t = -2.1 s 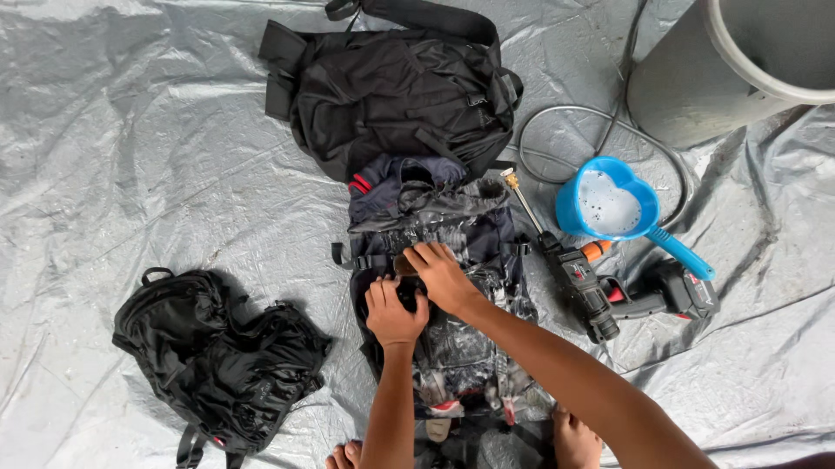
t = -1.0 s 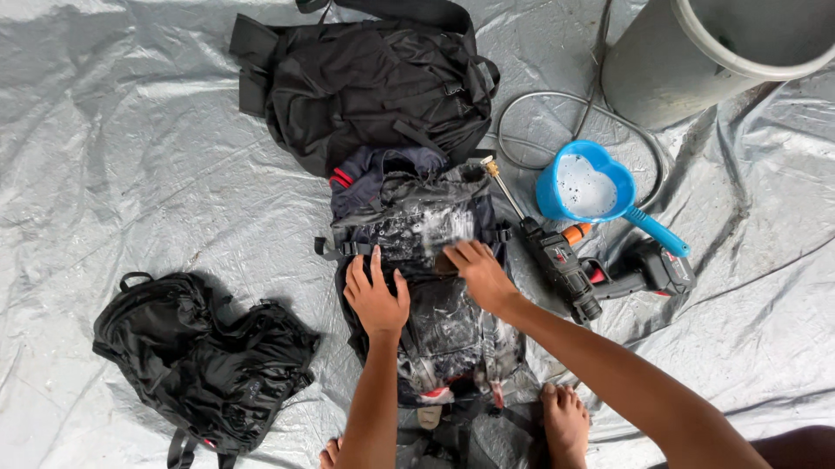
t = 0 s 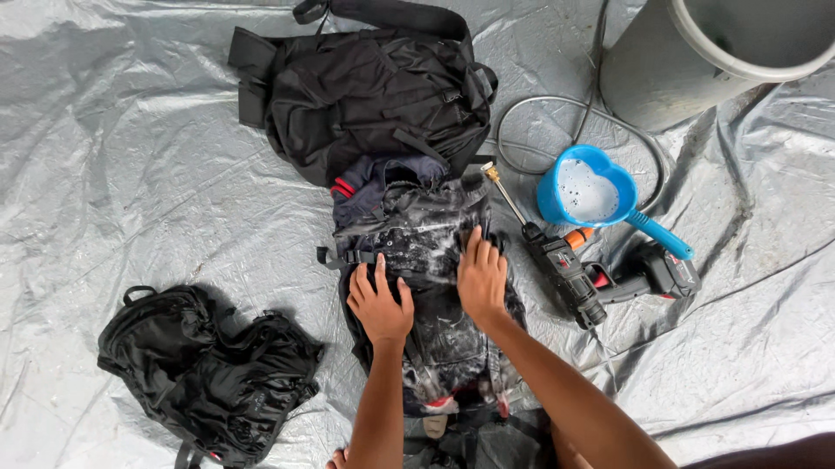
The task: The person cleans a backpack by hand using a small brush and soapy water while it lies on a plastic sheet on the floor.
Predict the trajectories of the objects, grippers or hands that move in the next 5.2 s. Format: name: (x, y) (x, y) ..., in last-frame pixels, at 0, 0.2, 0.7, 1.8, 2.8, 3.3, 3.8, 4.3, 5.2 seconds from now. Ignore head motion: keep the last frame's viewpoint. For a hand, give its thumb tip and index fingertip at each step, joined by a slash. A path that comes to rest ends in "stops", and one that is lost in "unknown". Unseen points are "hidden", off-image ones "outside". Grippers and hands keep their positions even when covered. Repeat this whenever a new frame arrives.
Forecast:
small brown scrub brush: (472, 242) (465, 252) (414, 262) (407, 272) (433, 232) (371, 228) (419, 227) (452, 239) (394, 235)
left hand: (399, 285)/(380, 262) (398, 286)/(380, 262) (395, 288)/(385, 279) (386, 293)/(389, 289) (393, 288)/(388, 276) (389, 290)/(387, 283) (391, 290)/(386, 275) (426, 290)/(399, 264) (456, 323)/(433, 292)
right hand: (464, 262)/(478, 238) (456, 273)/(466, 248) (409, 281)/(412, 252) (408, 291)/(398, 267) (422, 249)/(424, 224) (361, 242)/(352, 214) (410, 243)/(404, 219) (444, 252)/(442, 228) (386, 256)/(368, 232)

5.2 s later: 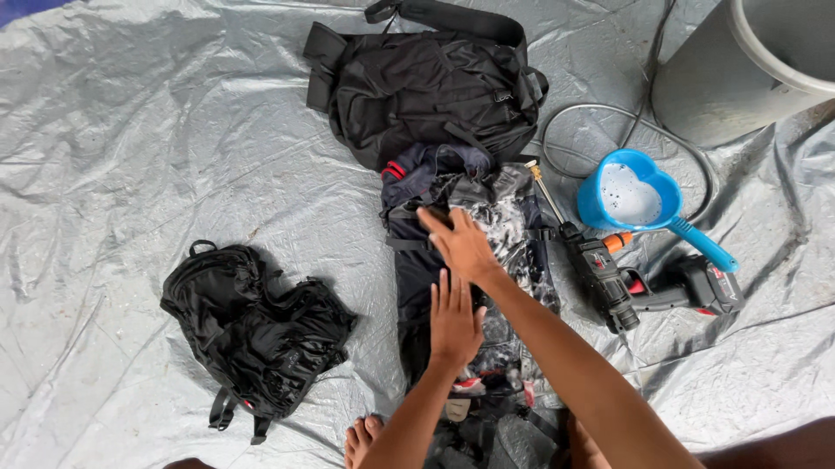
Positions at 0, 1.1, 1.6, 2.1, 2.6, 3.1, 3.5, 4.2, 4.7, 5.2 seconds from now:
small brown scrub brush: (436, 218) (425, 256) (433, 247) (421, 245) (422, 252) (442, 262) (421, 263) (416, 237) (402, 241) (413, 243)
left hand: (486, 310)/(467, 277) (454, 333)/(437, 305) (461, 348)/(435, 315) (450, 356)/(440, 310) (450, 339)/(439, 308) (449, 319)/(440, 308) (450, 321)/(442, 321) (447, 323)/(443, 321) (448, 324)/(443, 320) (449, 332)/(443, 312)
right hand: (426, 236)/(412, 211) (430, 272)/(416, 252) (434, 263)/(424, 240) (437, 254)/(411, 236) (427, 260)/(412, 248) (445, 279)/(433, 259) (419, 276)/(408, 262) (420, 243)/(413, 230) (395, 260)/(386, 253) (412, 259)/(402, 247)

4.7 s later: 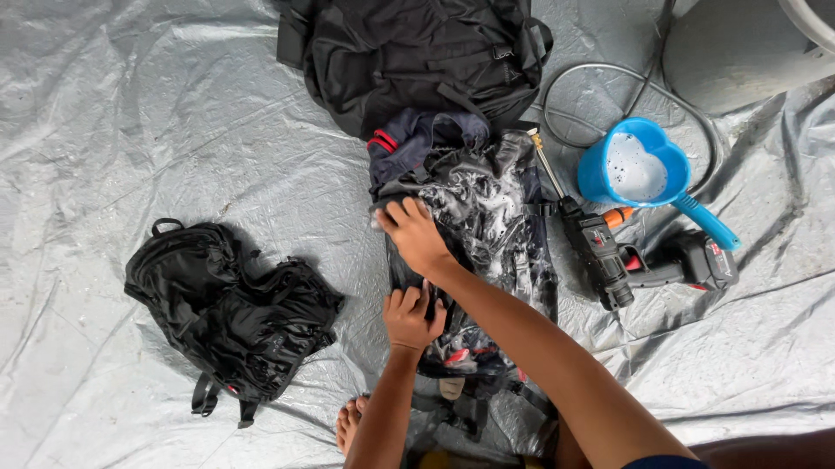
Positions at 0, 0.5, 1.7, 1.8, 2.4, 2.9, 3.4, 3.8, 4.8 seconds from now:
small brown scrub brush: (388, 216) (399, 218) (405, 301) (406, 297) (407, 282) (410, 275) (405, 274) (401, 232) (403, 292)
left hand: (439, 303)/(433, 298) (440, 311)/(433, 290) (433, 343)/(427, 327) (433, 343)/(430, 323) (433, 341)/(434, 318) (435, 328)/(436, 310) (437, 331)/(432, 311) (444, 356)/(438, 308) (438, 343)/(430, 324)
right hand: (381, 237)/(371, 230) (399, 235)/(388, 222) (417, 318)/(391, 310) (421, 308)/(390, 306) (412, 297)/(395, 289) (412, 280)/(398, 270) (404, 285)/(387, 274) (400, 237)/(382, 230) (412, 283)/(405, 286)

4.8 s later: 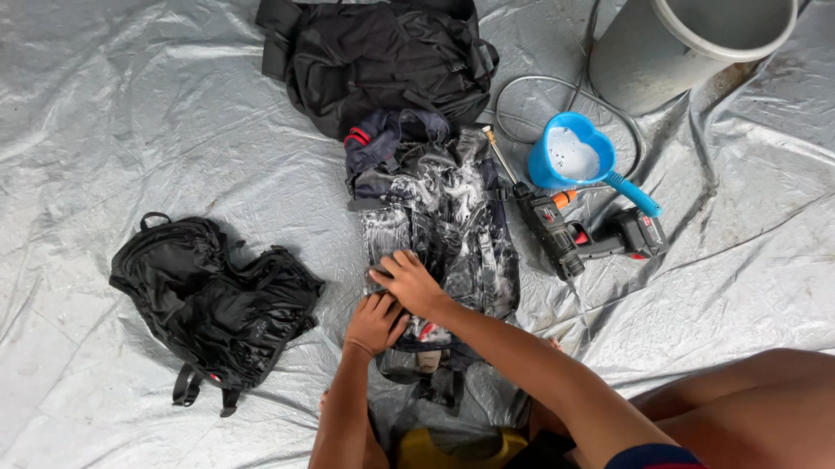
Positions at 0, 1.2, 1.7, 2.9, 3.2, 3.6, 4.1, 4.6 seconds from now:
small brown scrub brush: (382, 272) (381, 250) (387, 271) (391, 250) (378, 229) (383, 215) (387, 236) (399, 237)
left hand: (416, 321)/(408, 306) (414, 319)/(413, 299) (415, 318)/(412, 297) (415, 319)/(418, 292) (414, 316)/(415, 290) stops
right hand: (390, 264)/(384, 266) (375, 265)/(366, 257) (396, 286)/(375, 279) (400, 266)/(380, 259) (398, 250)/(367, 235) (397, 232)/(370, 217) (390, 248)/(374, 239) (418, 247)/(382, 241)

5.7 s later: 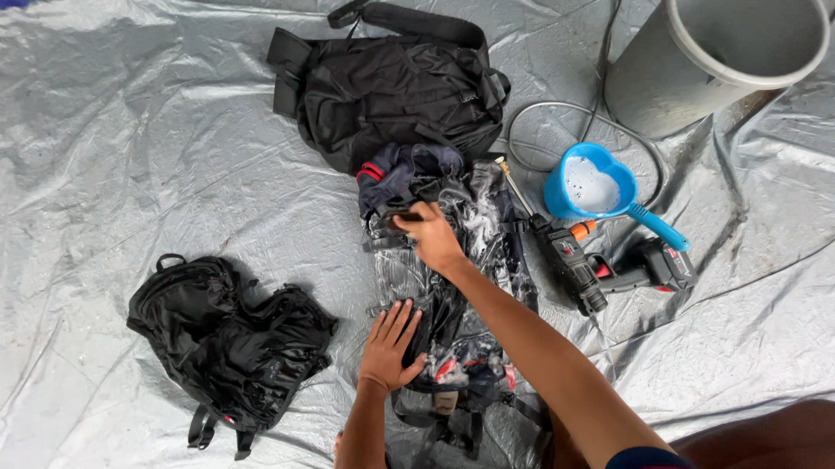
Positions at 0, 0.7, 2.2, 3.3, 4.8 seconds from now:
small brown scrub brush: (406, 219) (369, 243) (378, 244) (417, 240) (496, 215)
navy backpack with red trim: (450, 274) (453, 274) (453, 274) (456, 275) (433, 276)
left hand: (429, 357)/(423, 316) (430, 357)/(426, 317) (431, 357)/(425, 314) (432, 356)/(426, 313) (408, 274)/(403, 279)
right hand: (420, 244)/(393, 224) (388, 256)/(354, 244) (380, 256)/(361, 245) (421, 257)/(410, 251) (497, 231)/(501, 208)

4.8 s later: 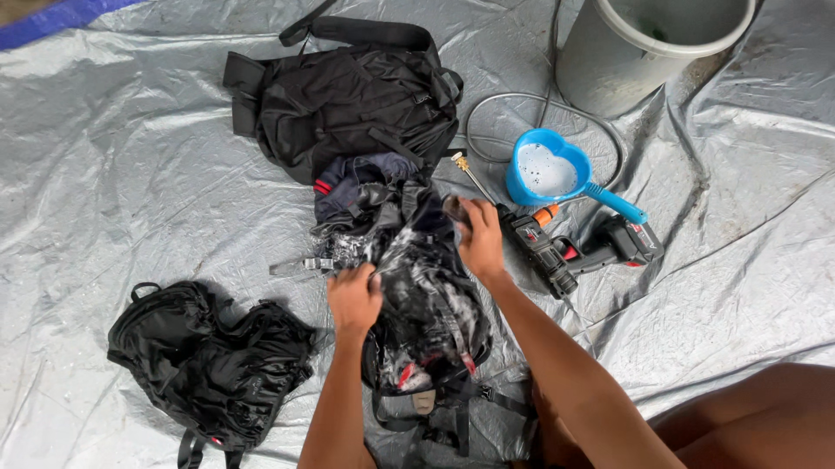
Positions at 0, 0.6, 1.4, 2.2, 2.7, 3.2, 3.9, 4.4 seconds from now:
small brown scrub brush: (457, 210) (440, 233) (404, 243) (419, 230) (468, 190) (538, 152) (379, 210) (380, 211)
navy backpack with red trim: (404, 276) (398, 280) (394, 280) stops
left hand: (382, 277)/(377, 283) (385, 266)/(343, 237) (429, 295)/(387, 250) (422, 346)/(396, 270) (418, 336)/(381, 257) stops
right hand: (461, 225)/(460, 202) (444, 252)/(438, 229) (415, 254)/(393, 237) (427, 249)/(411, 227) (465, 210)/(467, 183) (532, 174)/(556, 144) (381, 219)/(371, 205) (392, 227)/(376, 207)

